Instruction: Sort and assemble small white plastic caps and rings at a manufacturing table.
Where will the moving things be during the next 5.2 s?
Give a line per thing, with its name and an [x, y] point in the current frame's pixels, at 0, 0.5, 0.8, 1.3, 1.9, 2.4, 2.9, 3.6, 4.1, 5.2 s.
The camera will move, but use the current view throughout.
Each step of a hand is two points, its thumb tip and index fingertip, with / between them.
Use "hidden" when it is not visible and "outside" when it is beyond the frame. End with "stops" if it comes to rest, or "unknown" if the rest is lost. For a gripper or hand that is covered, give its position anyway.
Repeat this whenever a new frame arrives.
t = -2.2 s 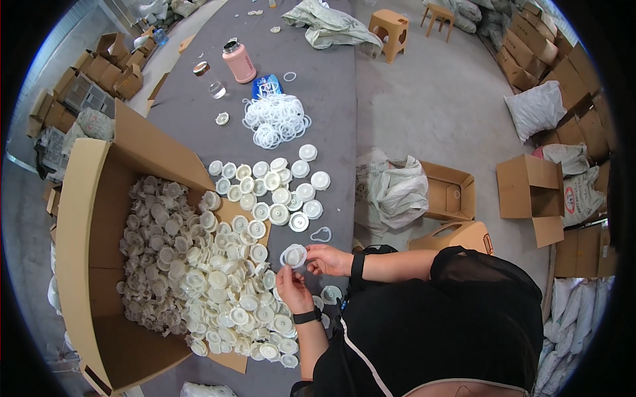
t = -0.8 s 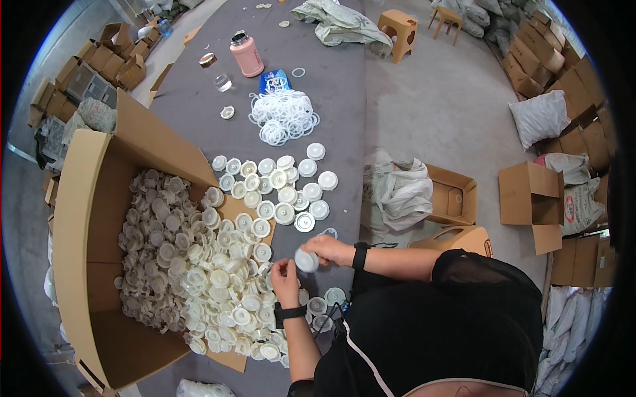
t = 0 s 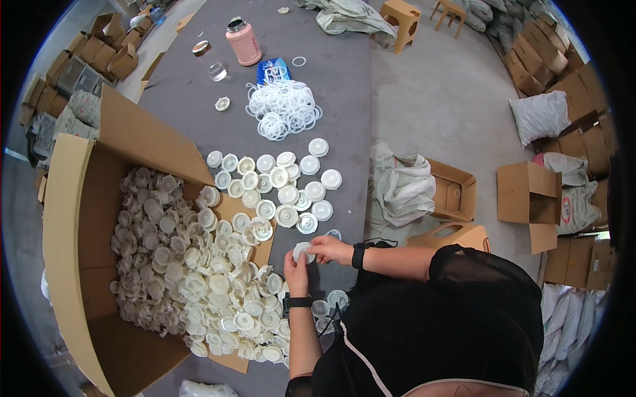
white plastic cap: [303, 252] [342, 224] [334, 234] [320, 251] [316, 268] [314, 269] [312, 270] [303, 277] [306, 280] [301, 231]
thin white ring: [333, 235] [327, 239] [322, 240] [307, 255] [314, 267] [309, 271] [310, 273] [302, 280] [306, 282] hidden
left hand: [302, 253]/[301, 248] [325, 250]/[322, 244] [325, 250]/[322, 250] [312, 266]/[307, 262] [311, 275]/[312, 275] [306, 276]/[306, 281] [300, 281]/[303, 283] [295, 291]/[295, 280] [294, 291]/[296, 286] [271, 246]/[273, 244]
right hand: [309, 247]/[308, 247] [349, 218]/[346, 222] [339, 232]/[338, 234] [323, 250]/[324, 251] [320, 264]/[318, 266] [322, 267]/[321, 268] [321, 263]/[320, 268] [315, 275]/[313, 277] [318, 274]/[313, 281] [293, 162]/[293, 143]

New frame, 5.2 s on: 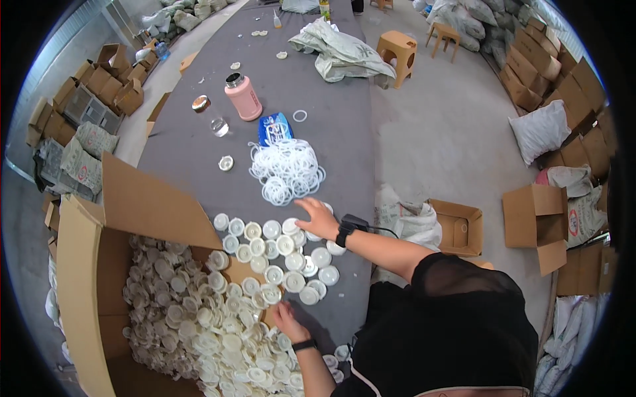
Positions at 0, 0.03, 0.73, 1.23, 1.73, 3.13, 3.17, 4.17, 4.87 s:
bunch of white rings: [286, 168] [286, 168] [280, 166] [266, 188] [293, 319] [285, 331] stops
white plastic cap: hidden hidden hidden hidden [246, 314] [291, 309] [291, 310] [287, 325] [309, 349]
thin white ring: hidden hidden hidden hidden hidden [271, 328] [270, 329] [283, 325] [309, 349]
left hand: [280, 305]/[283, 302] [282, 308]/[284, 306] [284, 317]/[287, 316] [279, 344]/[282, 344] [256, 318]/[249, 315] [272, 328]/[270, 327] [271, 331]/[269, 329] [283, 337]/[283, 337] [285, 340]/[289, 335]
right hand: [299, 226]/[299, 206] [296, 215]/[296, 193] [286, 179]/[283, 168] [271, 184]/[264, 175] [293, 314]/[284, 300] [296, 305]/[295, 303] [295, 308]/[294, 305] [297, 327]/[294, 325] [295, 335]/[304, 341]

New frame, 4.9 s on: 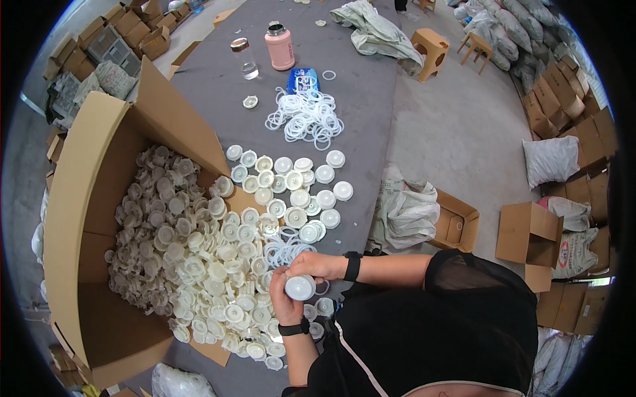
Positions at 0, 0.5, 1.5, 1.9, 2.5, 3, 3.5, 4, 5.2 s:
white plastic cap: [299, 288] [309, 232] hidden hidden hidden hidden hidden hidden hidden
white plastic cap: hidden [259, 250] [288, 231] [283, 246] [286, 249] [292, 261] [294, 257] hidden hidden
thin white ring: hidden hidden [273, 252] [274, 251] [282, 250] [291, 261] [294, 257] hidden hidden
white plastic cap: hidden hidden hidden hidden hidden hidden hidden [252, 252] [288, 248]
left hand: [277, 274]/[281, 270] [265, 254]/[258, 250] [275, 257]/[272, 255] [284, 264]/[281, 259] [283, 263]/[279, 258] [276, 265]/[285, 267] [269, 261]/[274, 264] [253, 261]/[246, 257] [290, 265]/[288, 256]
right hand: [289, 268]/[296, 277] [301, 214]/[300, 219] [295, 226]/[294, 230] [291, 243]/[290, 247] [297, 254]/[295, 253] [299, 245]/[297, 258] [290, 240]/[296, 252] [287, 226]/[283, 220] [298, 245]/[294, 246]

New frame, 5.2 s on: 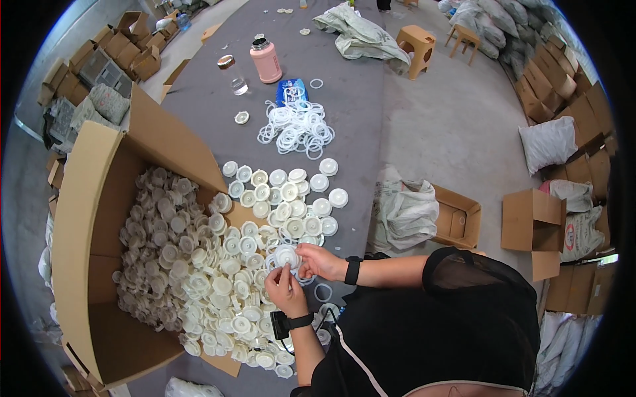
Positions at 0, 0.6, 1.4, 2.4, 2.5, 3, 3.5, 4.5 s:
white plastic cap: [287, 258] [288, 258] [281, 261] [289, 270] [289, 273] [302, 280] hidden hidden
thin white ring: [281, 261] [285, 259] [279, 262] [288, 270] [288, 273] [302, 280] hidden hidden
white plastic cap: hidden hidden hidden hidden hidden hidden [228, 266] [286, 249]
left hand: [290, 274]/[288, 266] [285, 274]/[281, 272] [284, 277]/[286, 275] [284, 282]/[287, 280] [279, 285]/[286, 282] [277, 274]/[282, 275] [239, 273]/[231, 263] [271, 271]/[267, 271]
right hand: [296, 254]/[293, 255] [298, 262]/[293, 255] [291, 271]/[289, 262] [300, 262]/[295, 267] [300, 264]/[296, 271] [295, 259]/[301, 272] [292, 241]/[287, 244] [290, 244]/[289, 247]

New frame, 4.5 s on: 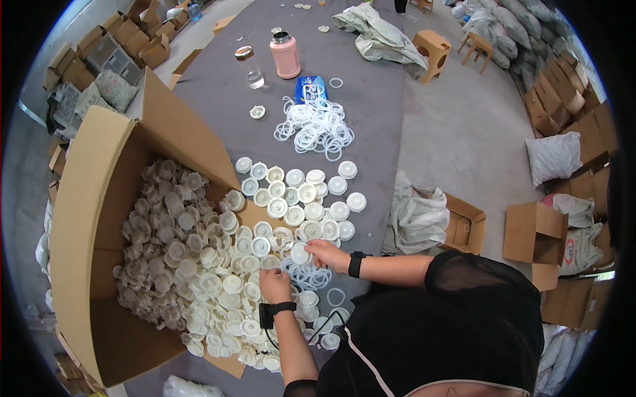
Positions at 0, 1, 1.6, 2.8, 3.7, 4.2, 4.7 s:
white plastic cap: [301, 252] [306, 266] [302, 266] [307, 227] hidden hidden hidden
thin white ring: [284, 269] [299, 269] [299, 267] [307, 227] hidden hidden hidden
white plastic cap: hidden hidden hidden [233, 283] [307, 256] [313, 272] [307, 272]
thin white ring: hidden hidden hidden hidden [289, 267] [288, 277] [300, 274]
left hand: [282, 274]/[278, 273] [317, 278]/[314, 277] [300, 282]/[293, 276] [249, 279]/[230, 275] [296, 274]/[292, 272] [285, 282]/[282, 278] [304, 289]/[303, 286]
right hand: [306, 247]/[304, 250] [315, 269]/[312, 268] [316, 268]/[313, 270] [315, 223]/[313, 230] [307, 248]/[306, 252] [311, 263]/[311, 265] [315, 266]/[315, 271]

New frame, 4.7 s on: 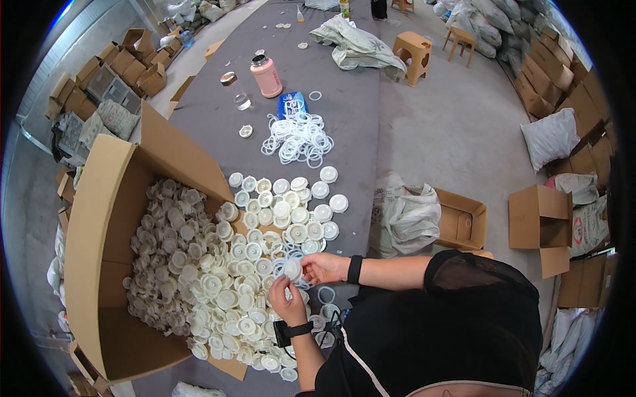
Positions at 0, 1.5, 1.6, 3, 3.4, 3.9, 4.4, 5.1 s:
white plastic cap: [292, 269] [300, 287] [296, 281] hidden hidden hidden hidden hidden
thin white ring: [285, 271] [300, 287] [296, 281] hidden hidden hidden hidden hidden
white plastic cap: hidden hidden hidden [298, 259] [307, 263] [301, 266] [287, 268] [279, 279]
thin white ring: hidden hidden hidden [285, 259] [281, 262] [280, 272] [281, 271] [274, 283]
left hand: [289, 285]/[287, 281] [281, 282]/[284, 284] [279, 283]/[281, 284] [283, 265]/[279, 263] [280, 268]/[277, 265] [271, 282]/[270, 278] [284, 283]/[277, 277] [267, 291]/[268, 292]
right hand: [299, 263]/[300, 268] [290, 273]/[300, 283] [289, 271]/[299, 281] [299, 250]/[294, 251] [304, 258]/[300, 255] [303, 265]/[294, 259] [298, 261]/[285, 257] [290, 273]/[282, 272]

